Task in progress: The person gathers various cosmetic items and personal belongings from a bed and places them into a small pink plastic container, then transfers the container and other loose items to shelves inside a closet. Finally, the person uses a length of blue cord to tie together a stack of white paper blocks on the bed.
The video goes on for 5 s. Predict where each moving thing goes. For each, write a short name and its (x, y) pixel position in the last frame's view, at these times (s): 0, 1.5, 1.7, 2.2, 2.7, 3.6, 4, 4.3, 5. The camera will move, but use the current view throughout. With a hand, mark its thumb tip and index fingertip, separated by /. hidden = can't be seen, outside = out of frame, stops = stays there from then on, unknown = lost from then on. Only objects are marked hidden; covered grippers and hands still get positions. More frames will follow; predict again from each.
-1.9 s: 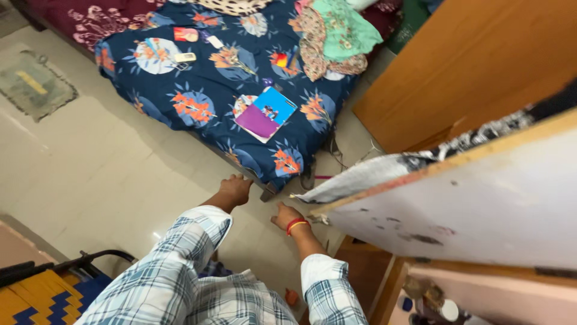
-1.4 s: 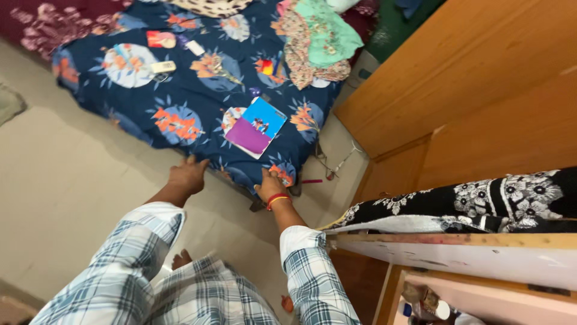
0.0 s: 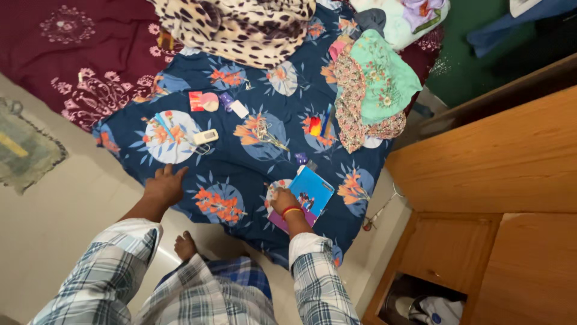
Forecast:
red and yellow packet: (314, 125) (287, 139) (282, 143) (306, 229) outside outside outside outside outside
blue comb: (327, 120) (294, 121) (295, 124) (324, 207) outside outside outside outside outside
left hand: (176, 190)/(185, 169) (225, 147)/(227, 138) (251, 143)/(251, 134) (307, 219)/(308, 219) outside outside outside outside outside
right hand: (270, 203)/(278, 192) (282, 139)/(284, 136) (278, 146)/(279, 142) (300, 236)/(307, 230) outside outside outside outside outside

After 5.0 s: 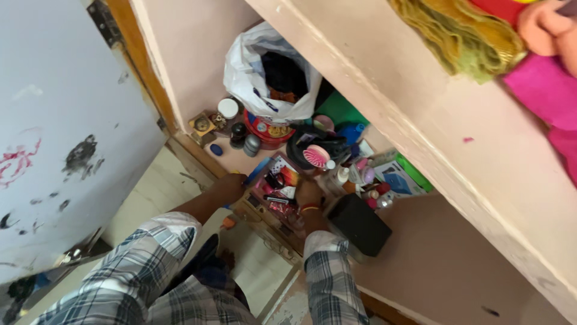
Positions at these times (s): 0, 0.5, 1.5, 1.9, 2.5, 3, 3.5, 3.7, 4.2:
blue comb: (254, 174) (302, 181) (336, 143) hidden hidden hidden hidden hidden hidden
left hand: (246, 187)/(246, 185) (275, 187)/(280, 176) (268, 191)/(276, 184) (267, 193)/(276, 186) (239, 194)/(233, 191) (140, 250)/(137, 235) outside outside outside
right hand: (298, 184)/(299, 173) (320, 177)/(321, 172) (344, 146)/(345, 138) (330, 156)/(339, 139) (285, 177)/(283, 177) (176, 237)/(170, 231) outside outside outside

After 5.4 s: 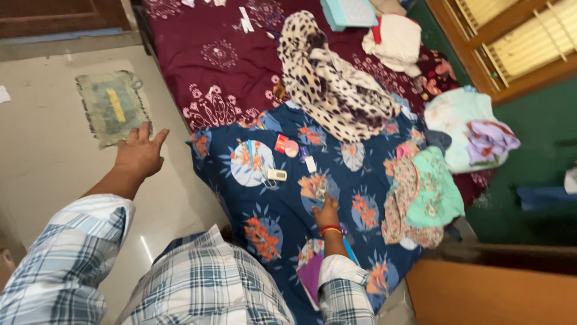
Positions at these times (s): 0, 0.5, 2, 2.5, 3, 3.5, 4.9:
leopard print blanket: (334, 86) (334, 86) (334, 86) (334, 86) (334, 86) (334, 86) (343, 98)
thin silver chain: hidden (238, 26) (238, 26) (246, 25) (241, 30) (237, 32) (228, 42)
left hand: (160, 159)/(165, 129) (193, 109)/(202, 86) (229, 20)/(232, 21) (243, 35)/(249, 36) (236, 29)/(236, 35) (232, 30)/(229, 36) (228, 51)/(234, 48)
right hand: (313, 207)/(327, 192) (296, 162)/(309, 148) (260, 47)/(274, 37) (261, 55)/(273, 47) (253, 71)/(258, 70) (258, 52)/(260, 49) (293, 76)/(299, 69)

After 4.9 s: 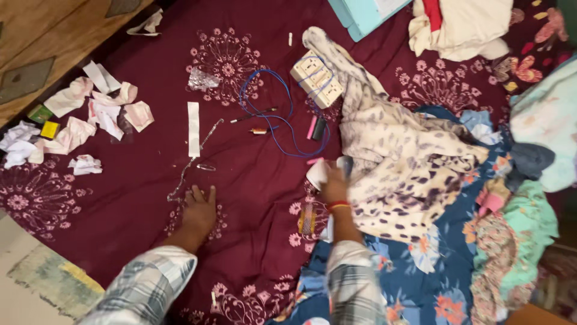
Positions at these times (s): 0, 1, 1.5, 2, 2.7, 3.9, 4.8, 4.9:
white extension box with blue cord: (316, 79) (316, 79) (316, 79) (316, 79) (291, 170) hidden outside outside
pink tube and small black bottle: (316, 128) (318, 124) (263, 165) (231, 244) stops
left hand: (206, 207)/(210, 185) (208, 204)/(212, 182) (210, 203)/(212, 184) (210, 206)/(213, 187) (222, 207)/(216, 185) unknown
right hand: (320, 183)/(326, 162) (311, 126)/(334, 111) (259, 171)/(265, 168) (262, 203)/(283, 193) (289, 200)/(293, 173) outside outside outside

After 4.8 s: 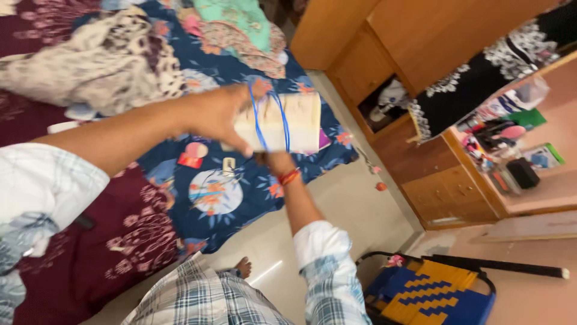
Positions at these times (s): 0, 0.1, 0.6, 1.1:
white extension box with blue cord: (278, 122) (302, 97) (396, 164) (429, 100)
left hand: (243, 156)/(261, 102) (273, 128)/(281, 75) (351, 165)/(378, 149) (390, 119)/(405, 96)
right hand: (254, 146)/(249, 148) (271, 165)/(264, 167) (387, 140)/(383, 142) (398, 154)/(390, 155)

